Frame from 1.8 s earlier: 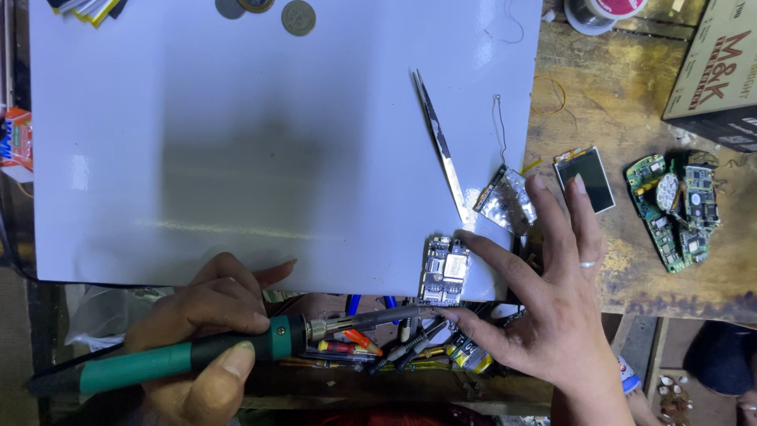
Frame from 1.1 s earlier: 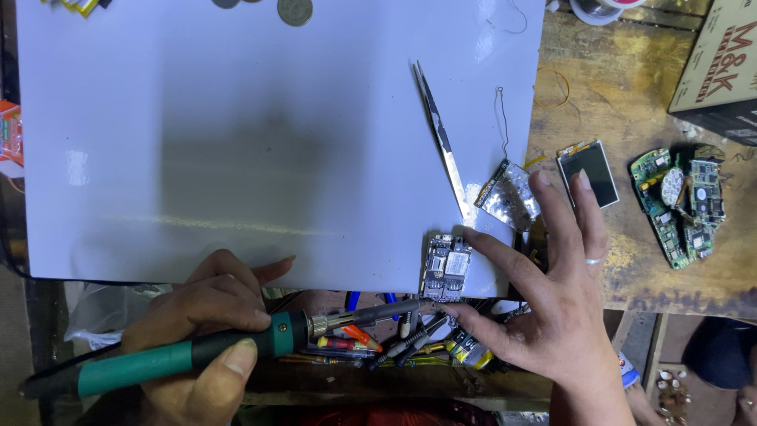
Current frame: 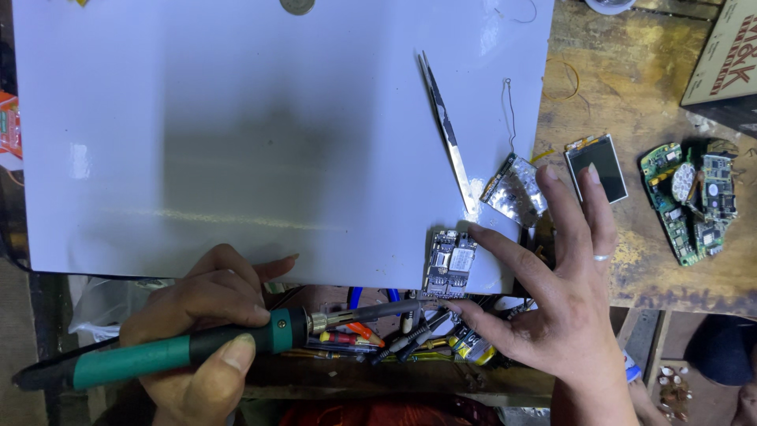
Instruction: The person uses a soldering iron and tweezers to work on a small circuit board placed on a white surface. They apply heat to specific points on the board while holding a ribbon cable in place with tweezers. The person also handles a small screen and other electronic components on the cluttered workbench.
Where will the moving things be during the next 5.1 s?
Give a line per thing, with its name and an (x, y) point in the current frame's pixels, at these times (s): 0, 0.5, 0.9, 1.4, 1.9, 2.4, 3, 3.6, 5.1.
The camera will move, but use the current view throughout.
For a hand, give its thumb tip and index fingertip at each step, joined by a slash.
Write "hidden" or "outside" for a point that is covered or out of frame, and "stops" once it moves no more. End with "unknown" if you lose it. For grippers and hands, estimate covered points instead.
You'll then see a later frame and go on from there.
green-handled soldering iron: (242, 337) (239, 338) (240, 339) (236, 338) (229, 332) (221, 331) (236, 319) (244, 324) (246, 316)
small orange ribbon cable: hidden hidden hidden hidden hidden (546, 271) (551, 261) (544, 265) (516, 295)
left hand: (249, 337)/(254, 310) (245, 335)/(251, 310) (244, 337)/(249, 309) (235, 340)/(245, 307) (213, 344)/(229, 315) (202, 341)/(225, 315) (217, 322)/(237, 303) (229, 332)/(246, 309) (197, 319)/(241, 292)
right hand: (453, 299)/(479, 236) (456, 298)/(479, 237) (454, 299)/(481, 236) (460, 305)/(457, 233) (437, 328)/(486, 242) (498, 292)/(537, 236) (557, 276)/(570, 259) (552, 281)/(574, 260) (537, 322)/(552, 306)

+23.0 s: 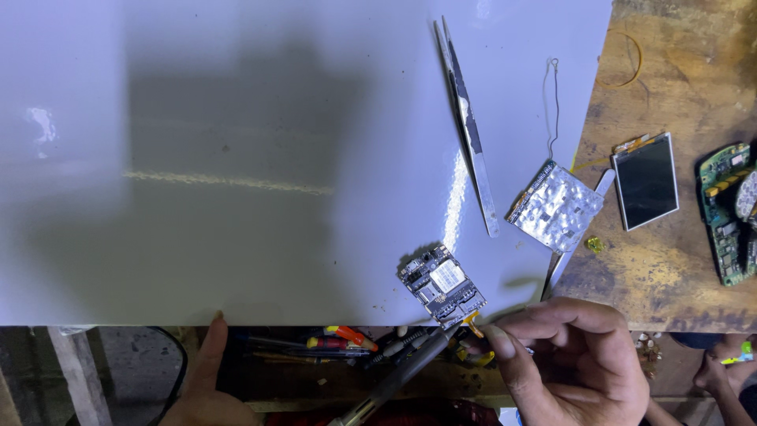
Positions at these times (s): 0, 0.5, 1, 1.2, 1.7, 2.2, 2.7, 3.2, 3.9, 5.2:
green-handled soldering iron: hidden hidden hidden hidden hidden (202, 409) (146, 380) (278, 331) (382, 327) (384, 319)
small phone circuit board: (441, 284) (441, 284) (441, 284) (441, 284) (441, 284) (433, 280) (411, 277) (411, 277) (423, 266) (409, 251)
long metal tweezers: (468, 128) (468, 128) (468, 128) (468, 128) (468, 128) (468, 128) (470, 146) (582, 111) (565, 331) (610, 324)
small orange ribbon cable: (473, 324) (475, 325) (473, 327) (476, 326) (465, 305) stops
right hand: (506, 336)/(541, 312) (510, 337)/(545, 314) (506, 338)/(542, 314) (510, 338)/(545, 311) (500, 331)/(546, 292) (445, 334)/(488, 264) (483, 203)/(509, 173) (611, 189)/(639, 136) (584, 344)/(595, 333) (637, 306)/(564, 290)

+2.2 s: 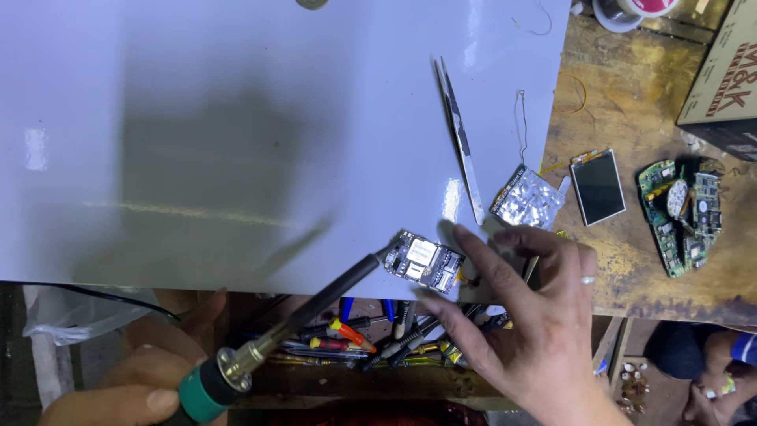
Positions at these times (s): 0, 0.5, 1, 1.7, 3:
green-handled soldering iron: (211, 391) (173, 335) (285, 304) (380, 292) (382, 288)
small phone circuit board: (423, 260) (403, 262) (403, 262) (414, 250) (401, 239)
long metal tweezers: (460, 140) (450, 144) (539, 106) (547, 311) (589, 307)
left hand: (166, 403)/(160, 364) (130, 390)/(133, 322) (361, 324)/(335, 301) (404, 305)/(402, 297) (395, 312)/(402, 297)
right hand: (436, 306)/(470, 235) (462, 181)/(482, 154) (560, 153)/(577, 111) (562, 315)/(570, 302) (607, 282)/(544, 277)

